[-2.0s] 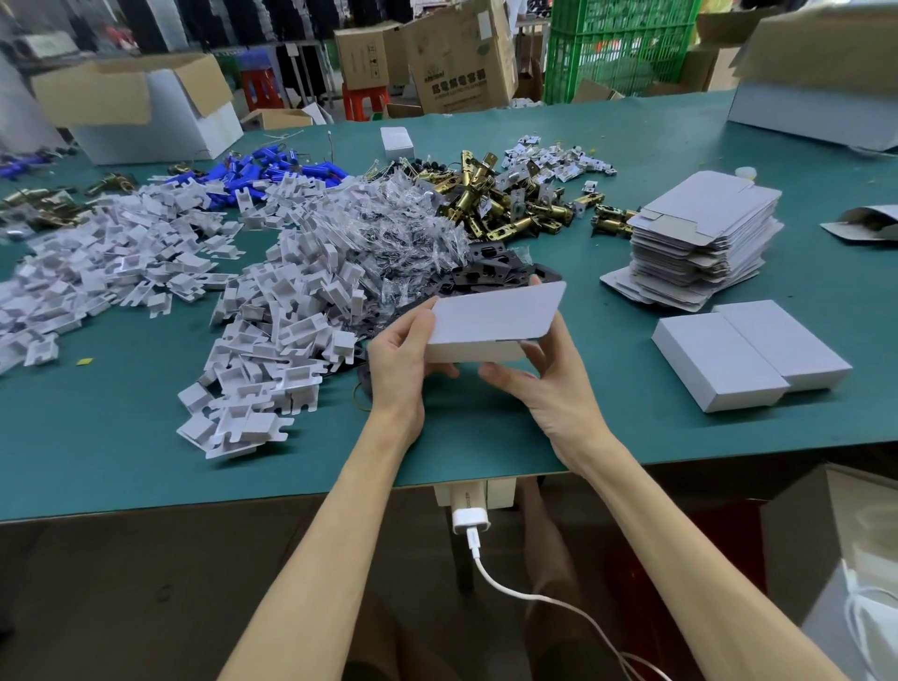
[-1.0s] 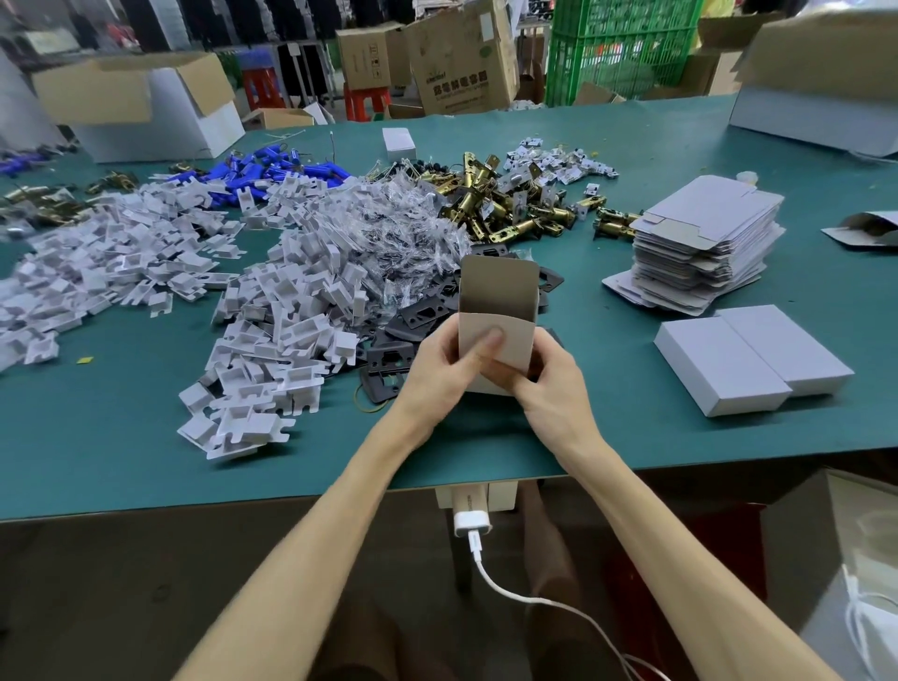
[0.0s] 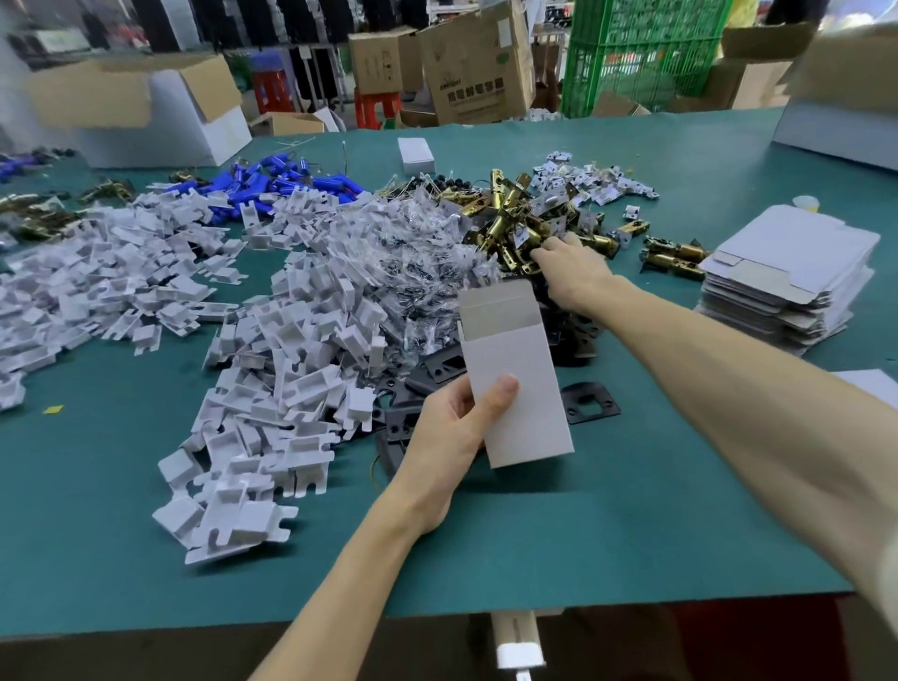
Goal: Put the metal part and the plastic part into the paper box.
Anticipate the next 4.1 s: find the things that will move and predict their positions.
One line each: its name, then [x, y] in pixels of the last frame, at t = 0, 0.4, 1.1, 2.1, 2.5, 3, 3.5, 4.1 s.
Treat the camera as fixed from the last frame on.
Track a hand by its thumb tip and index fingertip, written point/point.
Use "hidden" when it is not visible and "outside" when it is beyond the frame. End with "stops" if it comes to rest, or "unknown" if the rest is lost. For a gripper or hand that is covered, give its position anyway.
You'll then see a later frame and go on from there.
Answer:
white paper box: [516, 382] [515, 382] [528, 395] [535, 404] [536, 406] [533, 400] [534, 407] [528, 362]
brass door latch: [586, 244] [567, 242] [531, 290] hidden hidden hidden hidden hidden
left hand: [506, 375]/[517, 371] [507, 380]/[515, 371] [536, 411]/[527, 377] [536, 417]/[532, 389] [539, 421]/[534, 389] [535, 419]/[531, 387] [534, 419]/[530, 393] [524, 422]/[511, 383]
right hand: [563, 273]/[542, 258] [578, 263]/[581, 248] [517, 294]/[526, 254] [510, 344]/[515, 339] [491, 355]/[520, 353] [533, 336]/[565, 362] [498, 302]/[491, 300] [437, 347]/[434, 360]

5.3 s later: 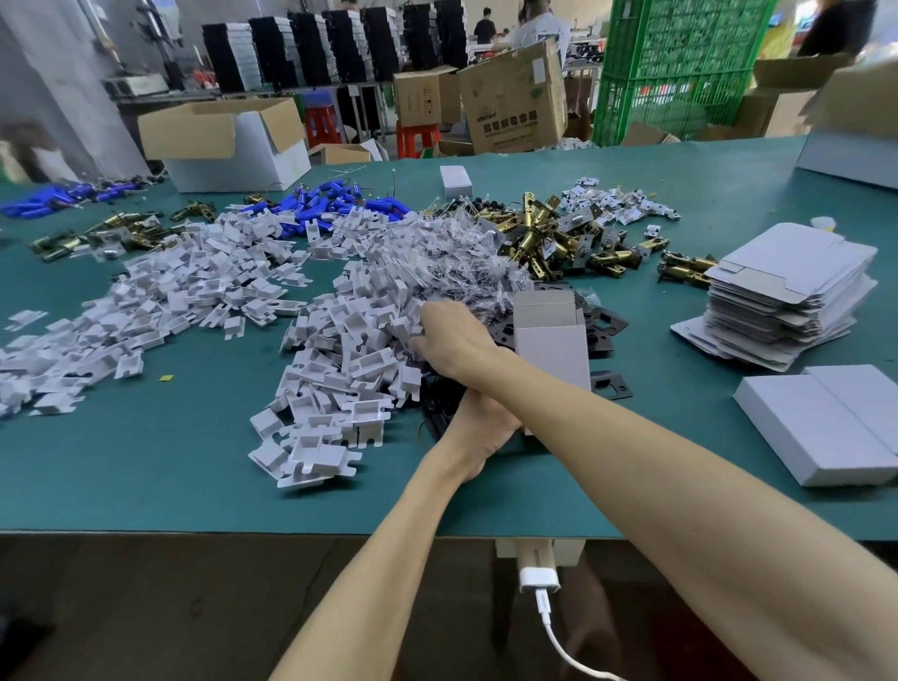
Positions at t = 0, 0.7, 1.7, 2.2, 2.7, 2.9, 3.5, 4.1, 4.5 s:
white paper box: [551, 351] [551, 368] [554, 390] [557, 350] [554, 348] [555, 347] [555, 349] [557, 349] [553, 384]
black plate with holes: hidden hidden hidden hidden hidden hidden hidden [460, 367] [470, 311]
left hand: [524, 404]/[527, 397] [558, 393]/[548, 368] [556, 399]/[545, 375] [530, 413]/[529, 394] [539, 411]/[539, 386] [525, 412]/[533, 390] [525, 420]/[523, 404] [549, 401]/[544, 378] [558, 393]/[545, 369]
right hand: [417, 334]/[433, 334] [496, 268]/[514, 267] [490, 294]/[484, 297] [468, 354]/[462, 360] [470, 352]/[473, 364] [474, 355]/[468, 362] [461, 359]/[458, 358] [495, 332]/[475, 343] [485, 286]/[479, 287]

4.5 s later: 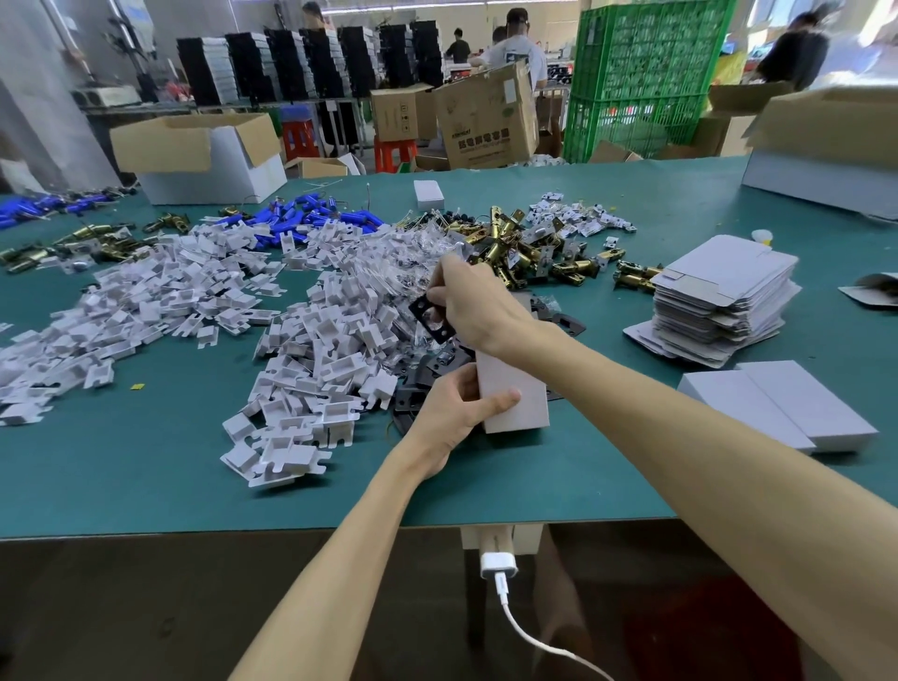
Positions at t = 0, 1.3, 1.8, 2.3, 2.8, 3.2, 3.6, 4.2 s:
white paper box: [512, 383] [512, 376] [513, 377] [513, 381] [512, 344] [511, 347] [512, 388] [508, 374]
small clear bag of parts: hidden hidden hidden hidden hidden hidden [414, 300] [516, 320]
left hand: [516, 391]/[506, 370] [519, 395]/[510, 369] [518, 395]/[511, 370] [517, 396]/[509, 372] [504, 397]/[502, 375] [497, 395]/[497, 378] [513, 391]/[505, 371] [513, 395]/[505, 369]
right hand: [447, 292]/[442, 294] [475, 321]/[492, 332] [471, 335]/[489, 338] [466, 307]/[479, 300] [428, 336]/[422, 342] [444, 339]/[428, 348] [441, 293]/[424, 305] [512, 314]/[509, 312]

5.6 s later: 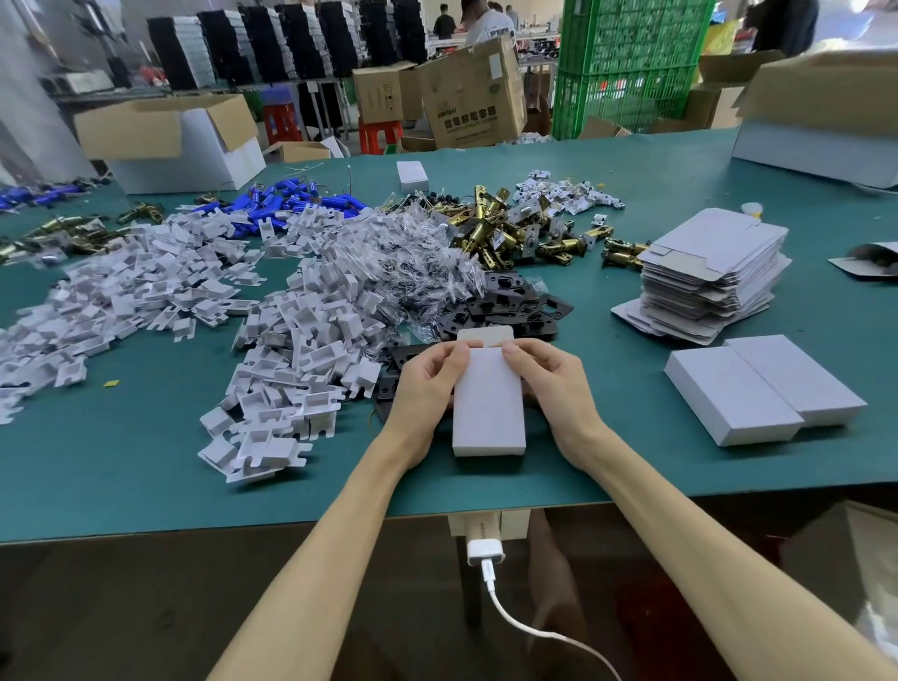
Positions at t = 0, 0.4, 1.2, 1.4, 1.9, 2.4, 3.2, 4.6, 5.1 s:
left hand: [463, 349]/[477, 350] [470, 351]/[484, 351] [474, 352]/[496, 356] [473, 355]/[494, 357] [472, 352]/[480, 349] [436, 334]/[442, 353] [453, 343]/[467, 333] [452, 330]/[472, 311] [467, 347]/[471, 321]
right hand: [505, 349]/[495, 353] [512, 349]/[500, 353] [517, 344]/[503, 363] [514, 344]/[498, 360] [512, 340]/[510, 343] [492, 359]/[479, 336] [499, 360]/[482, 344] [503, 355]/[487, 335] [504, 355]/[488, 335]

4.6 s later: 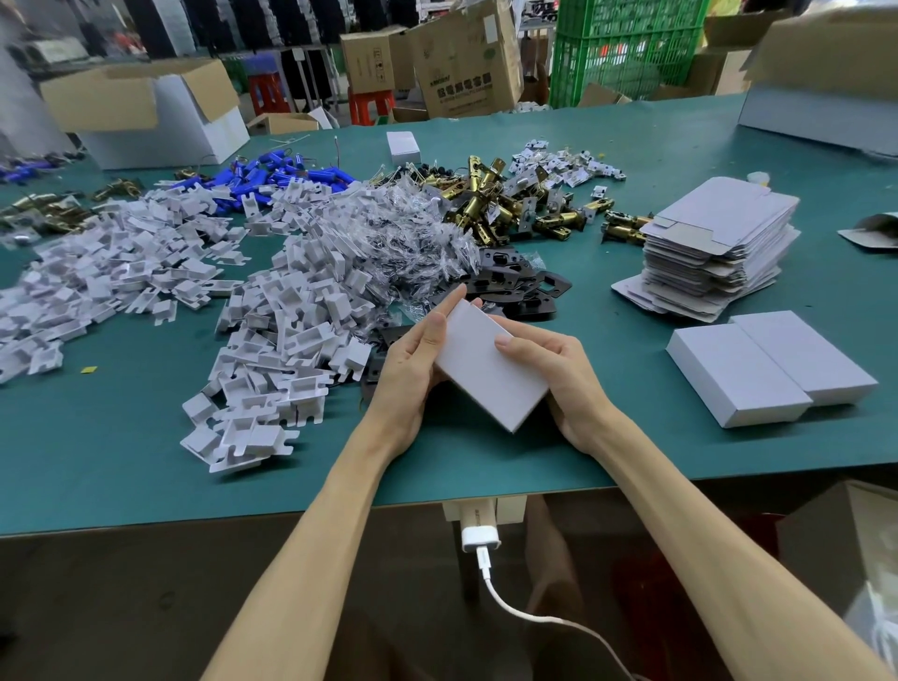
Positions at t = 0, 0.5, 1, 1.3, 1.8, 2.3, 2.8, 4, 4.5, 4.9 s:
white paper box: [491, 365] [493, 366] [487, 366] [488, 371] [485, 375] [489, 369] [484, 367] [501, 352] [480, 339] [486, 335]
left hand: [443, 310]/[465, 290] [460, 328]/[465, 300] [465, 330]/[464, 300] [447, 325]/[458, 310] [445, 325]/[455, 318] [447, 328]/[461, 309] [471, 332]/[467, 293] [480, 340]/[461, 297] [441, 327]/[458, 319] [457, 327]/[470, 317]
right hand: [498, 336]/[481, 315] [499, 336]/[482, 314] [497, 337]/[481, 318] [495, 338]/[479, 319] [490, 341]/[474, 320] [500, 336]/[480, 319] [498, 331]/[479, 315] [540, 311]/[524, 314] [468, 351]/[519, 291] [476, 362]/[527, 292]

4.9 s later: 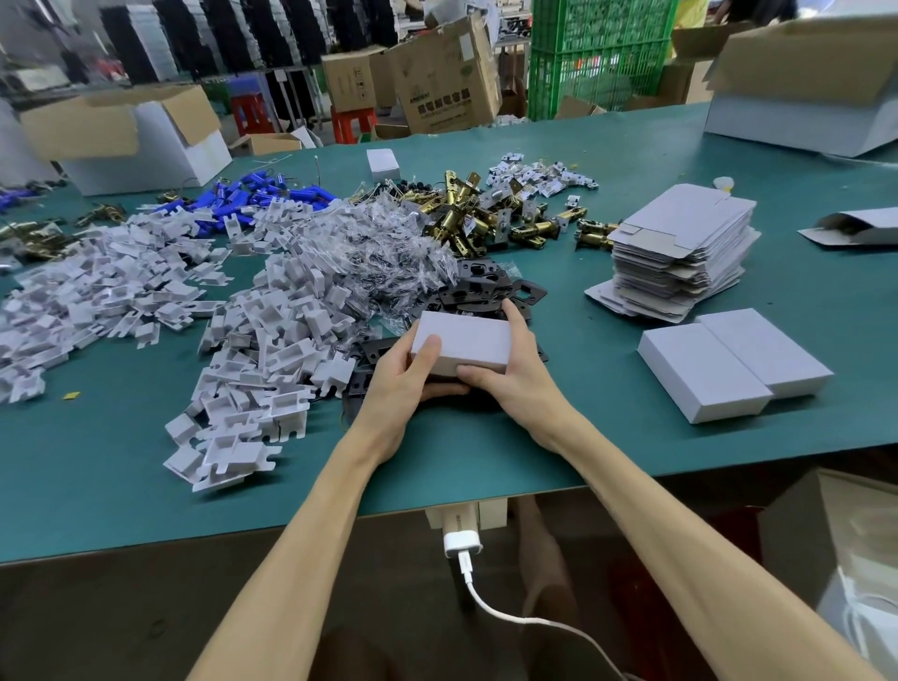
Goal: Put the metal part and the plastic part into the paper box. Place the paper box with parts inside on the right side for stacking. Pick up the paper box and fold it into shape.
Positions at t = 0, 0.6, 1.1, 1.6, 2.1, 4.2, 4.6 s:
white paper box: [462, 344] [516, 361] [697, 340] [752, 325] [769, 336] stops
flat white paper box blank: [683, 218] [683, 218] [683, 218] [683, 218] [686, 216] [400, 325] [397, 329]
left hand: [434, 338]/[446, 328] [436, 331]/[467, 337] [442, 350]/[467, 350] stops
right hand: [453, 371]/[501, 301] [499, 380]/[512, 317] [659, 365]/[704, 299] [716, 346]/[759, 308] [667, 270]/[666, 253] [457, 381]/[452, 344] [453, 379]/[452, 340]

